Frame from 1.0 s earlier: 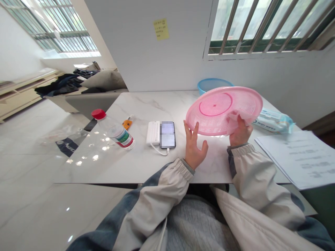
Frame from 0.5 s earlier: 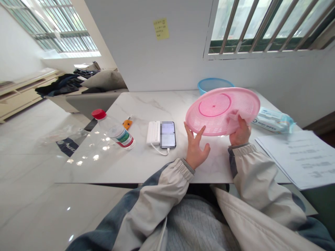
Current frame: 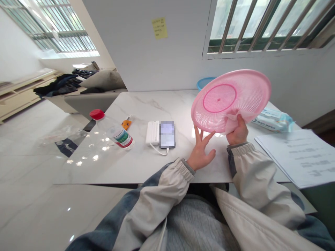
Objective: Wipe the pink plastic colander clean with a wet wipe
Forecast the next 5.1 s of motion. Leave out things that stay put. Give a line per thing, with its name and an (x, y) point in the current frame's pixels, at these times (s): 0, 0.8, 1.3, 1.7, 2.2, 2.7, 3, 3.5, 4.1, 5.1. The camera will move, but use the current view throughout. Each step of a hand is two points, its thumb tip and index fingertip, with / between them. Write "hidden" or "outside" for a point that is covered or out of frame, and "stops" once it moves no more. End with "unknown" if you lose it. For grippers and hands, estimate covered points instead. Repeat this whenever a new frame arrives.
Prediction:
pink plastic colander: (230, 102) (232, 98) (229, 105) (229, 101) (224, 105) (220, 107) (220, 108) (223, 102) (221, 107) (221, 106)
left hand: (214, 152)/(216, 131) (215, 149)/(207, 125) (208, 142)/(196, 122) (218, 154)/(218, 131) (203, 139)/(187, 122) (209, 143)/(204, 125) (210, 146)/(207, 127) (215, 152)/(215, 131) (206, 143)/(209, 132) (215, 152)/(216, 137)

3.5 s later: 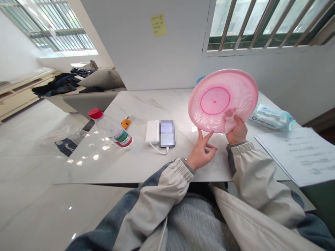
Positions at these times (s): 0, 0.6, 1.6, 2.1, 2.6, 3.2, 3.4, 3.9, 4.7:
pink plastic colander: (224, 101) (221, 106) (221, 105) (219, 108) (220, 106) (219, 106) (215, 108) (222, 106) (224, 105)
left hand: (215, 151)/(215, 131) (206, 143)/(209, 131) (215, 151)/(216, 137) (209, 145)/(209, 133) (214, 151)/(215, 137) (218, 155)/(221, 142) (221, 157)/(224, 145) (199, 137)/(189, 123) (214, 149)/(197, 124)

